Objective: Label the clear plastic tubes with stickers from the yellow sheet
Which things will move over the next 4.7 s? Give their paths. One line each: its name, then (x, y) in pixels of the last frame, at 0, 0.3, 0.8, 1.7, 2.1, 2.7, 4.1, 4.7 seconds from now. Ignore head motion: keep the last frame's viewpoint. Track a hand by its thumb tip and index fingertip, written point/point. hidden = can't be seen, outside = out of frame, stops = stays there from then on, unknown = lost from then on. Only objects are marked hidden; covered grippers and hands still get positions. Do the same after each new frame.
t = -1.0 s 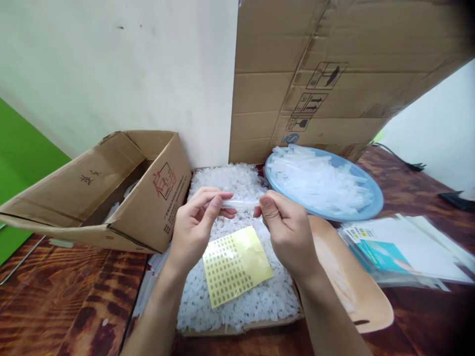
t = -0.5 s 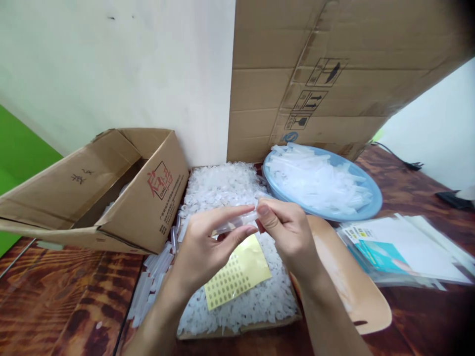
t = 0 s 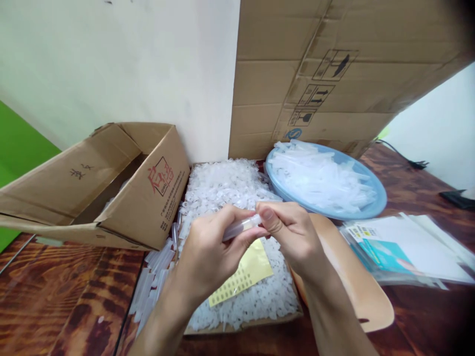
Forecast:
yellow sticker sheet: (240, 269) (240, 269) (240, 269) (240, 269) (240, 269) (240, 269) (231, 225) (239, 202)
clear plastic tube: (242, 226) (235, 213) (245, 212) (240, 219) (243, 206) (246, 212) (290, 207) (278, 213)
left hand: (264, 229)/(254, 221) (249, 217)/(242, 210) (241, 219)/(234, 225) (247, 229)/(229, 229) (227, 213)/(227, 210) (237, 213)/(235, 211) (245, 249)/(246, 224) (235, 217)/(237, 187)
right hand: (259, 207)/(278, 239) (258, 199)/(249, 207) (256, 215)/(259, 204) (244, 219)/(243, 223) (253, 207)/(248, 204) (267, 191)/(276, 224) (284, 186)/(273, 208) (242, 205)/(238, 215)

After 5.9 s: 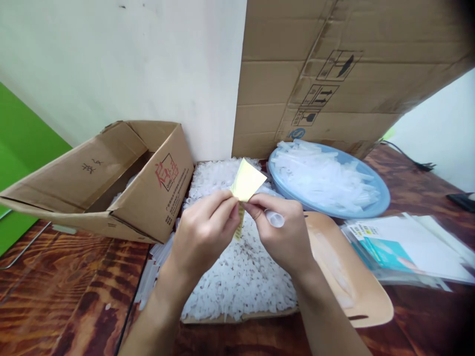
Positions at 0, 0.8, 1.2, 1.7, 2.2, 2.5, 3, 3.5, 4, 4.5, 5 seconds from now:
clear plastic tube: (275, 219) (260, 214) (258, 215) (257, 213) stops
left hand: (236, 204)/(240, 204) (239, 213)/(245, 209) (246, 230)/(256, 220) (249, 225)/(255, 219) (245, 222)/(252, 217) (243, 222)/(247, 222) (242, 221)/(249, 216) (241, 220)/(250, 215) stops
right hand: (245, 203)/(240, 215) (244, 204)/(236, 210) (245, 205)/(237, 214) (246, 209)/(240, 217) (246, 213)/(239, 220) (247, 215)/(239, 221) (249, 215)/(240, 219) stops

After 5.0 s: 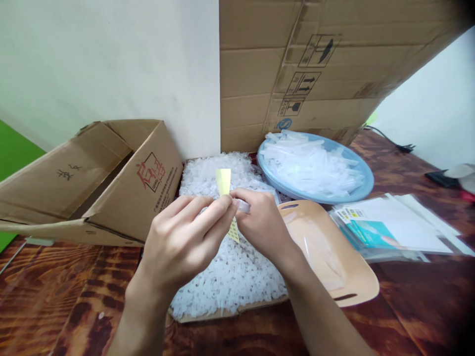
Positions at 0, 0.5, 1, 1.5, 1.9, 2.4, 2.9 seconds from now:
clear plastic tube: (243, 206) (244, 206) (243, 205) (250, 206) (255, 207) (259, 200) (260, 200)
left hand: (227, 214)/(237, 208) (232, 218)/(237, 212) (226, 215)/(238, 206) (238, 216)/(251, 203) (246, 223)/(262, 204) (248, 211)/(259, 188) (252, 215)/(270, 195)
right hand: (237, 206)/(229, 214) (240, 210)/(239, 217) (237, 206)/(227, 211) (233, 205)/(228, 217) (234, 204)/(241, 220) (237, 205)/(240, 214) (238, 197)/(238, 215)

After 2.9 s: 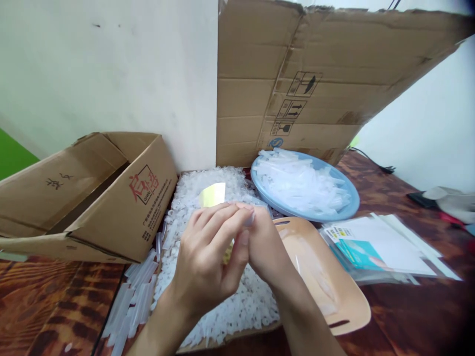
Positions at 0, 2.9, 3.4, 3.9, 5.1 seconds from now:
yellow sticker sheet: (214, 199) (194, 232) (192, 232) (181, 232) (174, 274)
left hand: (241, 234)/(258, 214) (202, 210)/(191, 185) (200, 212)/(191, 185) (192, 211)/(182, 185) (221, 237)/(224, 244)

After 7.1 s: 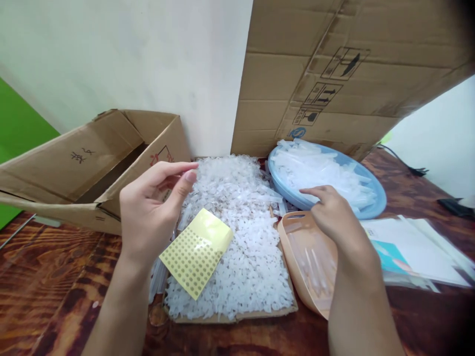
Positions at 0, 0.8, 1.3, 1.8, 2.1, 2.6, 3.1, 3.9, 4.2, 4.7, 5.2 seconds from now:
clear plastic tube: hidden hidden (254, 203) (258, 189) (257, 191) (248, 196) (250, 192) (240, 196) (240, 199) (248, 208) (244, 207)
left hand: (196, 174)/(199, 167) (207, 181)/(210, 174) (217, 187)/(219, 179) (228, 196)/(234, 191) (227, 198)/(237, 194) (223, 199)/(228, 209) (240, 206)/(240, 187) (236, 203)/(246, 182) (235, 204)/(235, 200) (246, 208)/(239, 218) (242, 207)/(235, 217)
right hand: (316, 205)/(298, 190) (267, 228)/(253, 226) (251, 206)/(250, 208) (278, 183)/(269, 180) (275, 186)/(266, 184) (271, 191)/(261, 189) (273, 188)/(264, 188) (253, 198)/(276, 197) (252, 206)/(257, 192) (262, 193)/(263, 232) (253, 197)/(254, 219)

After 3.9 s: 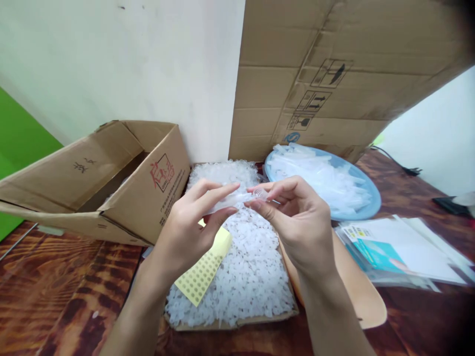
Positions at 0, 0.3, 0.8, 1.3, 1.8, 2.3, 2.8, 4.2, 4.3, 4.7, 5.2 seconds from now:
yellow sticker sheet: (202, 264) (202, 264) (202, 264) (202, 264) (202, 264) (202, 264) (197, 263) (229, 225) (229, 227) stops
clear plastic tube: (236, 200) (237, 203) (244, 211) (241, 210) (237, 203) (230, 209) (264, 204) (268, 217) (266, 219) stops
left hand: (233, 207)/(241, 187) (232, 207)/(232, 204) (243, 212)/(236, 221) (239, 211)/(232, 221) (237, 208)/(236, 203) (236, 210)/(235, 205) (214, 250)/(218, 231) (232, 200)/(239, 201) (230, 201)/(237, 201) stops
right hand: (248, 202)/(270, 200) (248, 209)/(252, 196) (256, 196)/(260, 234) (248, 200)/(251, 222) (249, 204)/(248, 200) (239, 205)/(239, 219) (260, 203)/(248, 197) (239, 203)/(227, 204) (241, 204)/(228, 203) (244, 207)/(227, 202) (247, 210)/(227, 203)

